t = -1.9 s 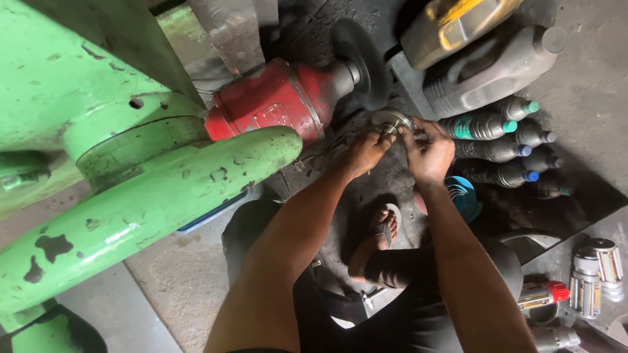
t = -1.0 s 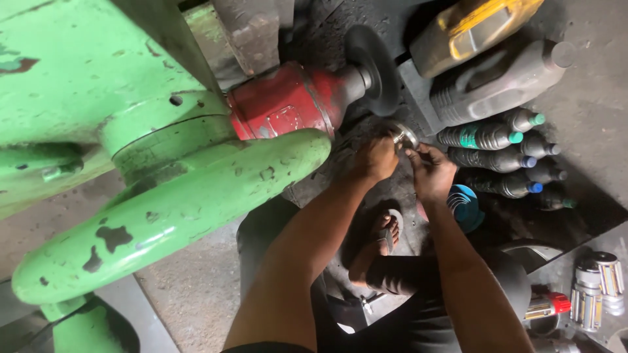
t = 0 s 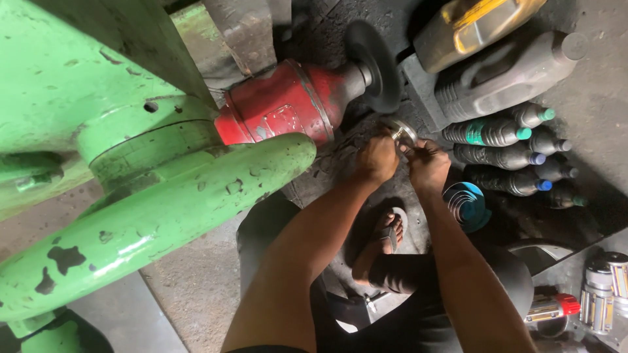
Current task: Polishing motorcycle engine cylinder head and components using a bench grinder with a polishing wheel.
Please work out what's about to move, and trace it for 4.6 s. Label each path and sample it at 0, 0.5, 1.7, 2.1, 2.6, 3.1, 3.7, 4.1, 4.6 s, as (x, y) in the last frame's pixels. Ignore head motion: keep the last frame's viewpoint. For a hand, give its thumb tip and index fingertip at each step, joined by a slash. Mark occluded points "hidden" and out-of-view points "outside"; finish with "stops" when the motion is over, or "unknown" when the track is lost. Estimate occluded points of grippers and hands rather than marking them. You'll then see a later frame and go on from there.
metal shaft with round disc: (400, 133) (396, 130) (395, 131) (396, 130) (413, 127) (408, 125) (388, 120) (397, 117) (388, 113)
left hand: (394, 154)/(389, 145) (390, 149)/(386, 147) (399, 141)/(392, 143) (399, 140)/(391, 144) (414, 135)/(408, 150) (395, 135)/(398, 134) (378, 133)/(383, 129) (386, 133)/(389, 128) (380, 126)/(383, 121)
right hand: (401, 146)/(411, 144) (404, 141)/(418, 137) (407, 141)/(418, 133) (406, 136)/(417, 129) (419, 139)/(419, 132) (423, 127)/(413, 125) (388, 133)/(388, 125) (391, 133)/(395, 122) (383, 127)/(384, 117)

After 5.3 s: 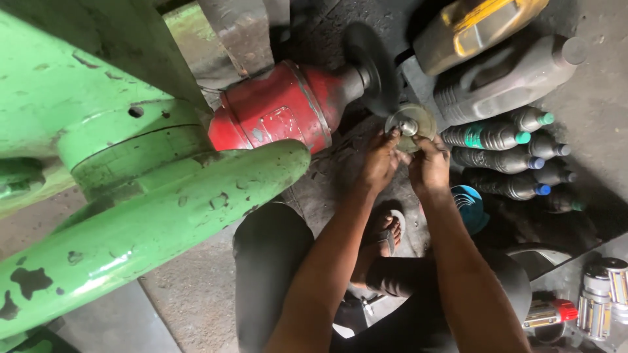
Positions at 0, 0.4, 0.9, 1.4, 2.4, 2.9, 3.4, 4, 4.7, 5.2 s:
metal shaft with round disc: (410, 128) (393, 132) (408, 122) (395, 126) (408, 121) (399, 120) (414, 116) (408, 126) stops
left hand: (396, 130)/(399, 127) (379, 140)/(384, 137) (394, 138)/(396, 133) (379, 136)/(384, 131) (394, 136)/(396, 131) (389, 139)/(394, 134) (400, 137)/(403, 131) (392, 135)/(399, 133) stops
right hand: (416, 137)/(415, 124) (401, 139)/(399, 134) (399, 139)/(404, 127) (398, 140)/(398, 133) (402, 138)/(407, 126) (396, 136)/(396, 125) (405, 133)/(411, 120) (407, 139)/(408, 131) (401, 134)/(400, 127) (408, 137)/(412, 123)

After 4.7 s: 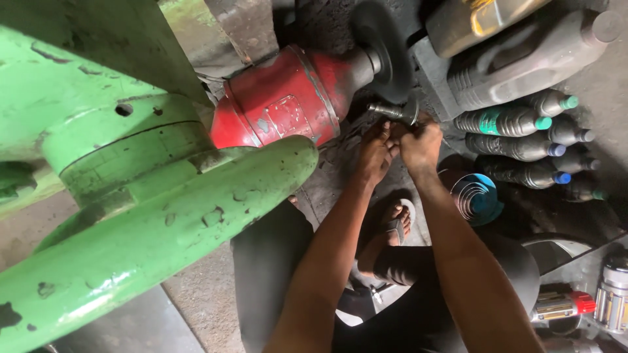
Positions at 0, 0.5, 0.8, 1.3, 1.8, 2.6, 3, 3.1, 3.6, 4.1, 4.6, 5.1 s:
metal shaft with round disc: (402, 113) (404, 114) (413, 115) (412, 120) (392, 120) (392, 122) (408, 108) (409, 109) (416, 110) (399, 112) (394, 137) (385, 126)
left hand: (387, 124)/(393, 123) (390, 126)/(396, 120) (399, 128)/(403, 123) (395, 126)/(402, 119) (376, 123)/(382, 120) (379, 122)/(384, 121) (397, 121)/(403, 120) (395, 122)/(402, 121) (400, 126)/(405, 122) (386, 125)/(396, 126) (379, 121)/(388, 121) (362, 110)/(382, 109)
right hand: (399, 126)/(398, 119) (406, 129)/(410, 114) (408, 129)/(414, 118) (412, 131)/(422, 118) (398, 129)/(401, 119) (402, 128)/(404, 115) (406, 127)/(408, 109) (407, 126)/(407, 113) (406, 125)/(412, 116) (402, 124)/(403, 118) (409, 131)/(407, 131) (407, 95)/(404, 97)

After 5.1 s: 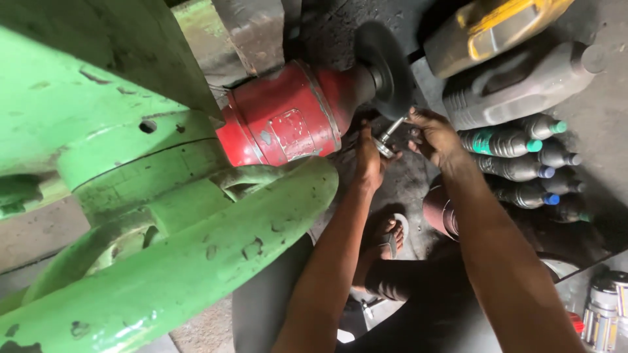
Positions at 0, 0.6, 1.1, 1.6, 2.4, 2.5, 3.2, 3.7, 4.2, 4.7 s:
left hand: (366, 121)/(385, 121) (372, 123)/(393, 125) (360, 119)/(400, 126) (364, 126)/(392, 122) (368, 120)/(394, 118) (367, 120)/(395, 120) (365, 121)/(377, 120) (358, 123)/(387, 137) (362, 115)/(394, 120) (366, 116)/(401, 121)

